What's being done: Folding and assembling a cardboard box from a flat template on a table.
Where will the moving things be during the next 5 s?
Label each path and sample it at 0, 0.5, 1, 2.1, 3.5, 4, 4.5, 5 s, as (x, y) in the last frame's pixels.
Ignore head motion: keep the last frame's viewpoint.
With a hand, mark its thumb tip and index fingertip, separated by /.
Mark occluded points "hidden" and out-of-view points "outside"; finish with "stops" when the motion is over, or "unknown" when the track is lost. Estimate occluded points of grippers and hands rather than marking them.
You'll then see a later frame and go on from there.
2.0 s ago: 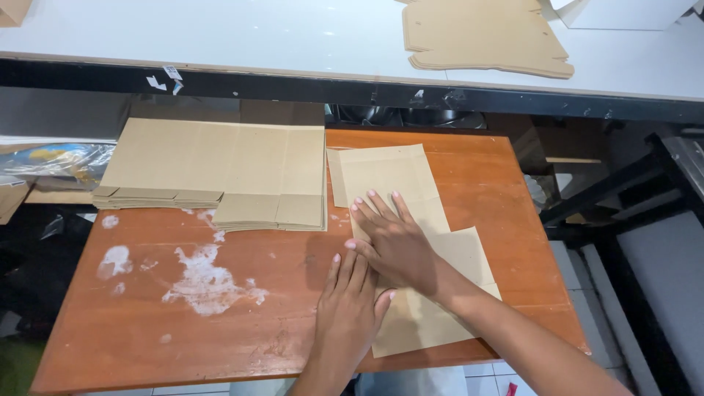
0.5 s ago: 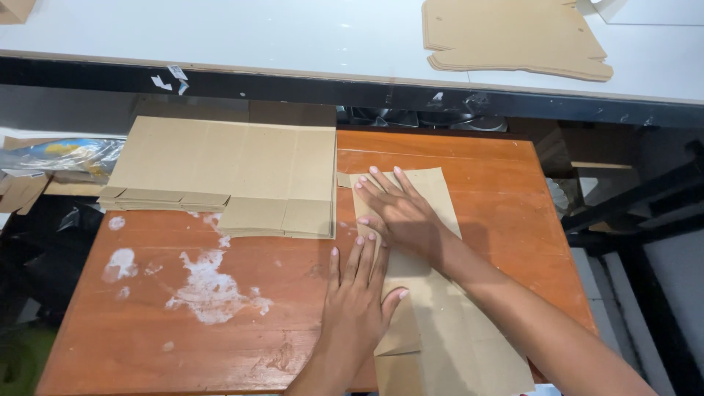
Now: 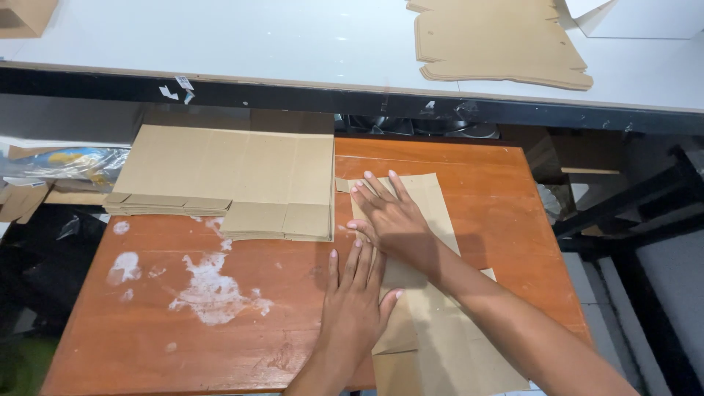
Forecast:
brown cardboard box template: (424, 290) (424, 292) (425, 291) (425, 294) (417, 280) (413, 283) (407, 281) (416, 280)
left hand: (401, 289)/(380, 245) (400, 290)/(381, 249) (401, 290)/(383, 248) (401, 291)/(383, 248) (388, 198)/(392, 177) (403, 213)/(402, 194) (410, 208)/(418, 190) (413, 208)/(416, 188)
right hand: (349, 227)/(353, 191) (345, 211)/(342, 176) (365, 196)/(355, 189) (392, 194)/(395, 168) (430, 204)/(439, 162) (428, 201)/(432, 167) (432, 196)/(422, 186) (423, 206)/(421, 193)

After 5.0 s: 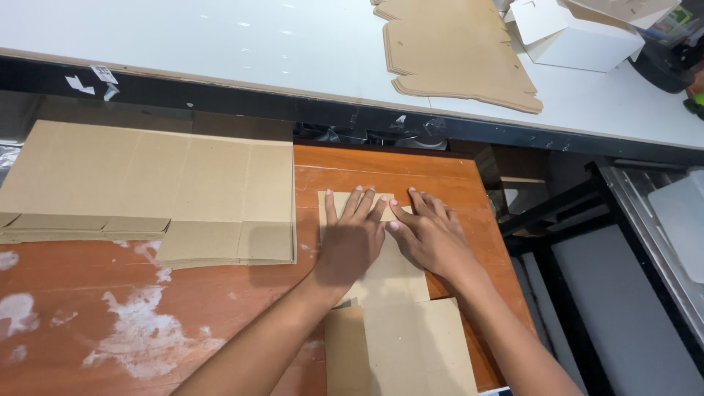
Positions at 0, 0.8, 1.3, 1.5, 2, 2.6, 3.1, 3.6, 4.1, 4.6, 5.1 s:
right hand: (394, 224)/(389, 209) (381, 224)/(387, 204) (384, 209)/(385, 196) (384, 217)/(387, 204) (379, 202)/(386, 187) (413, 210)/(410, 177) (406, 222)/(399, 205) (398, 223)/(398, 209) (391, 257)/(397, 236) (381, 236)/(391, 201) (395, 280)/(396, 249)

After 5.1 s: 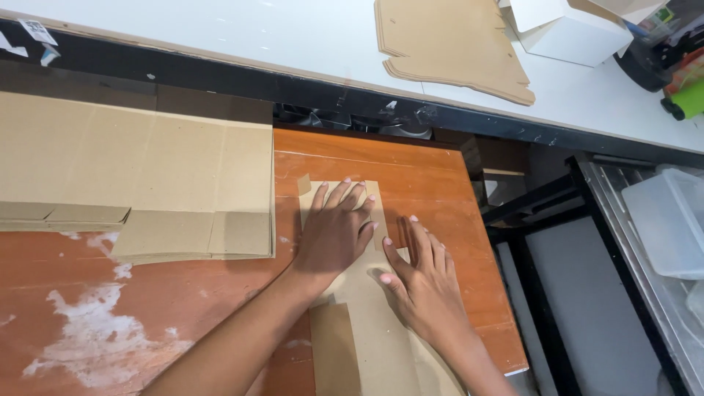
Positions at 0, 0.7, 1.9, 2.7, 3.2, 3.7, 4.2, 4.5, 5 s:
brown cardboard box template: (367, 294) (366, 295) (367, 297) (364, 297) (364, 296) (364, 295) (364, 291) (357, 293) (353, 289)
left hand: (373, 224)/(371, 202) (372, 224)/(371, 200) (387, 251)/(392, 222) (384, 248)/(390, 224) (378, 249)/(393, 221) (381, 246)/(390, 222) (368, 239)/(386, 243) (401, 273)/(385, 256) (387, 287)/(392, 237)
right hand: (382, 277)/(382, 244) (387, 268)/(380, 242) (399, 300)/(395, 279) (390, 316)/(391, 270) (391, 304)/(387, 266) (405, 319)/(398, 290) (436, 331)/(473, 285) (395, 361)/(385, 325) (399, 336)/(401, 298)

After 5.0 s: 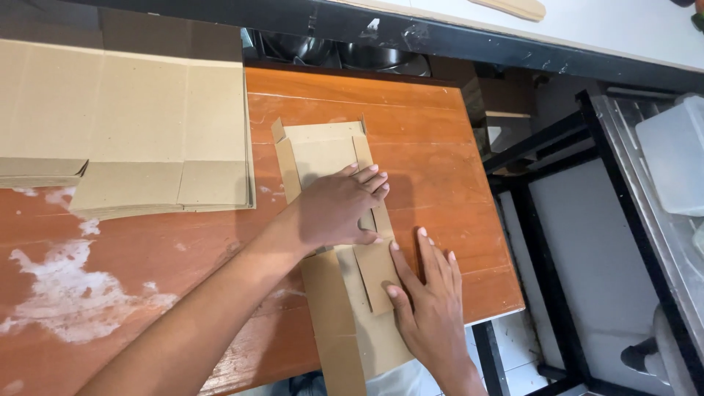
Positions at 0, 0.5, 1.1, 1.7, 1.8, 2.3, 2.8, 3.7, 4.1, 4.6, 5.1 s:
brown cardboard box template: (343, 240) (342, 240) (342, 239) (344, 235) (343, 234) (339, 237) (338, 224) (353, 223) (347, 222) (346, 225) (343, 227)
left hand: (379, 237)/(384, 186) (384, 250)/(386, 185) (381, 254)/(386, 188) (380, 231)/(384, 188) (382, 231)/(386, 198) (372, 240)/(385, 208) (475, 351)/(452, 317) (402, 296)/(407, 267) (397, 315)/(388, 299) (386, 326)/(379, 319) (396, 338)/(388, 317)
right hand: (390, 284)/(392, 246) (393, 286)/(392, 244) (395, 301)/(395, 259) (422, 337)/(455, 293) (433, 322)/(480, 280) (398, 367)/(403, 320) (392, 350)/(393, 318) (418, 330)/(411, 318) (423, 312)/(410, 272) (433, 355)/(424, 311) (425, 342)/(418, 301)

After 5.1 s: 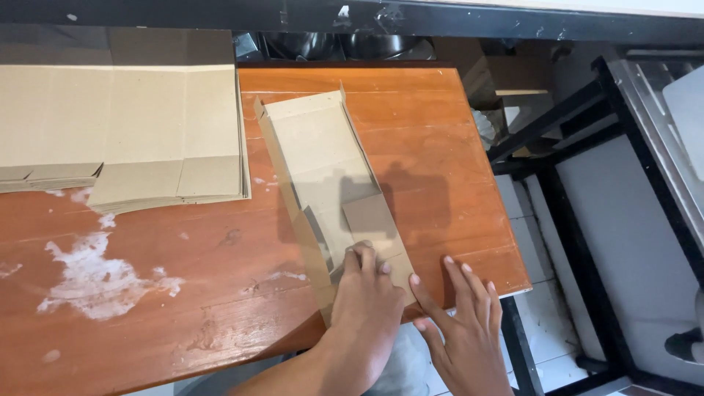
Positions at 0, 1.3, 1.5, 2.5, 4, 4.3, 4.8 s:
brown cardboard box template: (336, 212) (332, 220) (333, 223) (325, 200) (350, 213) (344, 214) (331, 218)
left hand: (392, 318)/(386, 299) (344, 330)/(312, 277) (335, 374)/(324, 275) (287, 259)/(277, 190) (279, 225)/(294, 194) (293, 227)/(281, 192) (263, 242)/(243, 175)
right hand: (417, 321)/(411, 281) (396, 322)/(390, 225) (406, 287)/(404, 230) (378, 230)/(374, 171) (402, 193)/(414, 173) (397, 195)/(423, 161) (389, 193)/(430, 174)

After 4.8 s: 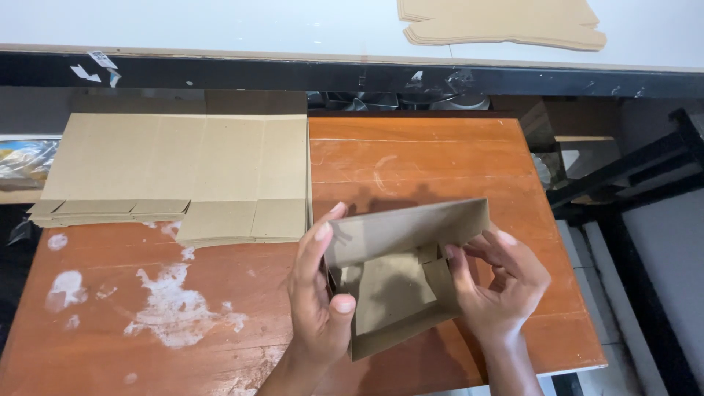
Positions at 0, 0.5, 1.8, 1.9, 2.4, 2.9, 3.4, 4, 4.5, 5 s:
brown cardboard box template: (400, 275) (396, 282) (399, 307) (400, 313) (403, 317) (404, 298) (405, 309) (397, 320) (396, 313) (391, 306)
left hand: (343, 301)/(326, 232) (322, 278)/(306, 276) outside/(342, 329) outside/(343, 320) (362, 364)/(299, 287) (365, 362)/(339, 264) (365, 358)/(343, 265) (361, 353)/(344, 265) (349, 316)/(324, 251) (324, 278)/(321, 247)
right hand: (452, 248)/(501, 236) (461, 259)/(475, 246) (473, 255)/(473, 232) (474, 259)/(471, 236) (484, 329)/(480, 309) (498, 261)/(487, 238) (495, 311)/(489, 301) (458, 345)/(473, 331) (467, 336)/(490, 328) (463, 341)/(482, 329)

